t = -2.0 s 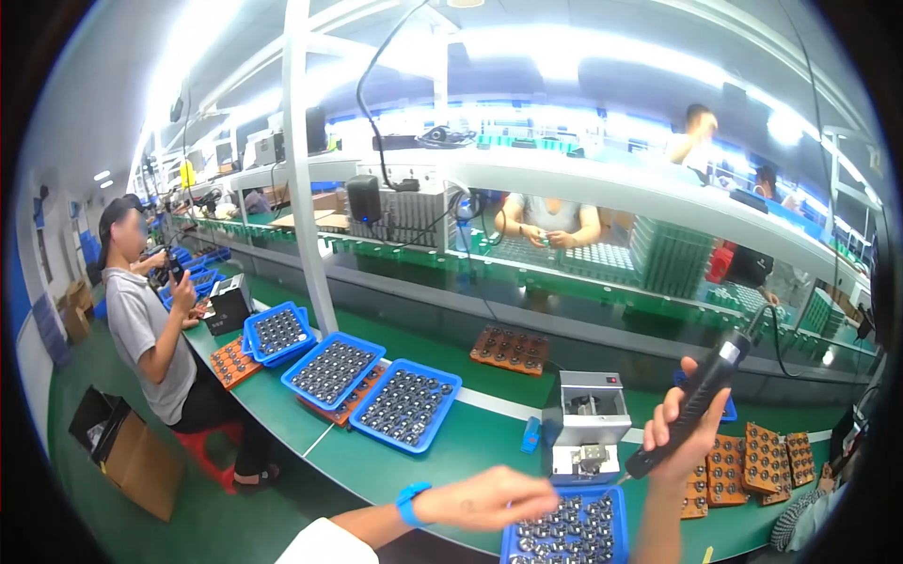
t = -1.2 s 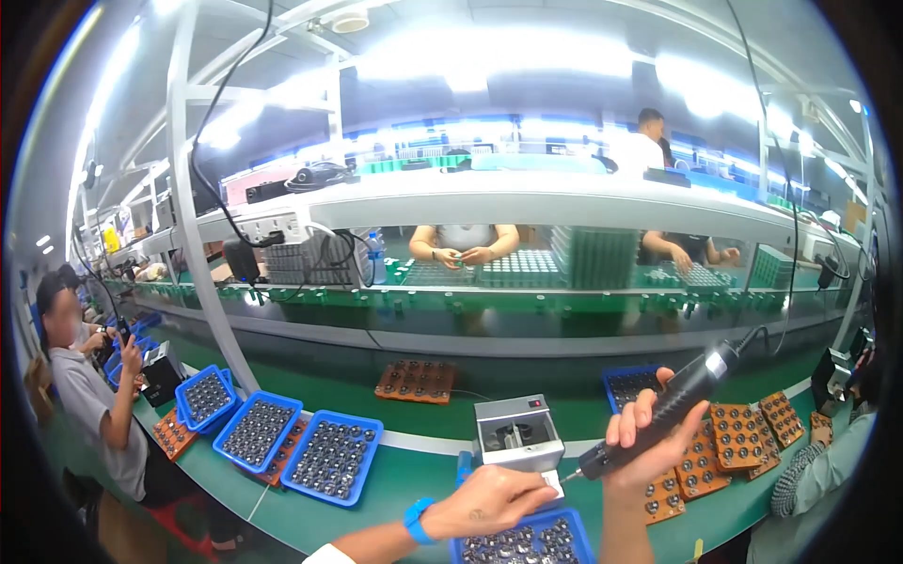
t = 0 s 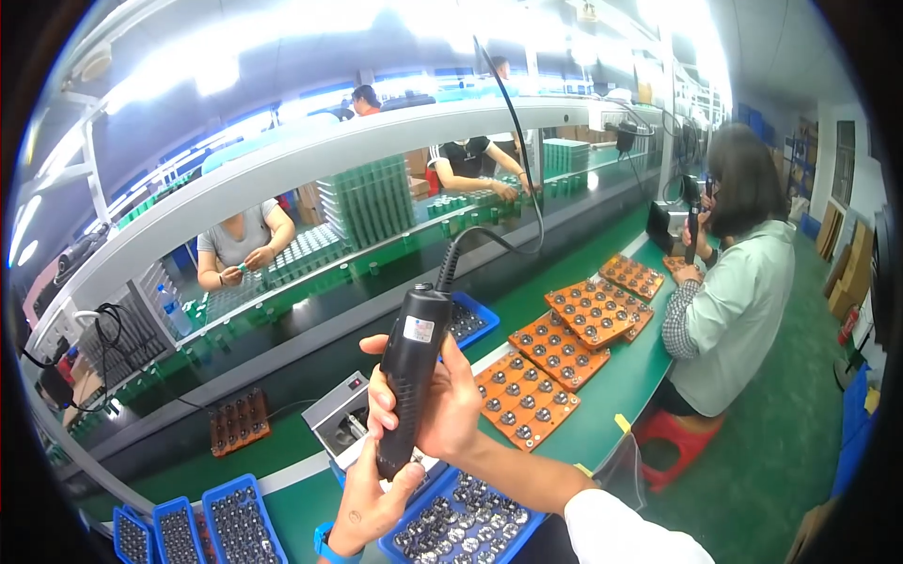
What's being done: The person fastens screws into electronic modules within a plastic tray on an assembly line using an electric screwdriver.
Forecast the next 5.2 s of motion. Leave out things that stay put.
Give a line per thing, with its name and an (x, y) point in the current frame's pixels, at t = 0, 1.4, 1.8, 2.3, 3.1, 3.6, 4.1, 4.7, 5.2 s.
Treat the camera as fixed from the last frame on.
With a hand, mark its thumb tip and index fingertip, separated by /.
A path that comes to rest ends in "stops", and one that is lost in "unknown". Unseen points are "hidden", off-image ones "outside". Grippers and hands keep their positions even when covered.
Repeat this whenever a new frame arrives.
black electric screwdriver: (409, 378) (430, 368) (438, 406) (396, 413) (475, 457) (464, 499) (472, 493) (492, 510) (489, 512)
left hand: (422, 466)/(401, 445) (376, 489)/(367, 476) (383, 510)/(382, 515) (400, 517)/(396, 519) (382, 530)/(374, 521) outside outside outside outside/(456, 561)
right hand: (458, 329)/(364, 343) (469, 329)/(386, 317) (475, 415)/(397, 371) (396, 452)/(364, 402) (534, 449)/(430, 411) (522, 499)/(422, 457) (526, 494)/(431, 452) (553, 526)/(454, 487) (550, 539)/(458, 498)

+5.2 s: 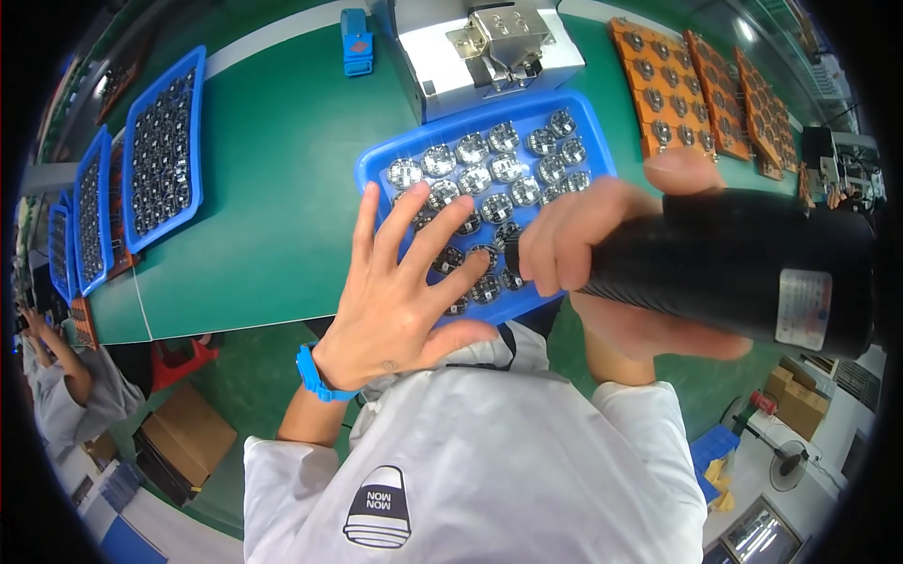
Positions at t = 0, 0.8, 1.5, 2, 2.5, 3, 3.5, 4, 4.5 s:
black electric screwdriver: (705, 265) (731, 191) outside outside (724, 209) (681, 228) (608, 371) (719, 208) (791, 70)
left hand: (494, 334)/(472, 265) (496, 324)/(477, 257) (492, 317)/(468, 249) (489, 309)/(471, 253) (480, 293)/(468, 249) (477, 294)/(465, 253) (473, 298)/(476, 257) (489, 291)/(485, 244) (381, 196)/(362, 157)
right hand: (743, 406)/(667, 180) (816, 288)/(706, 41) unknown

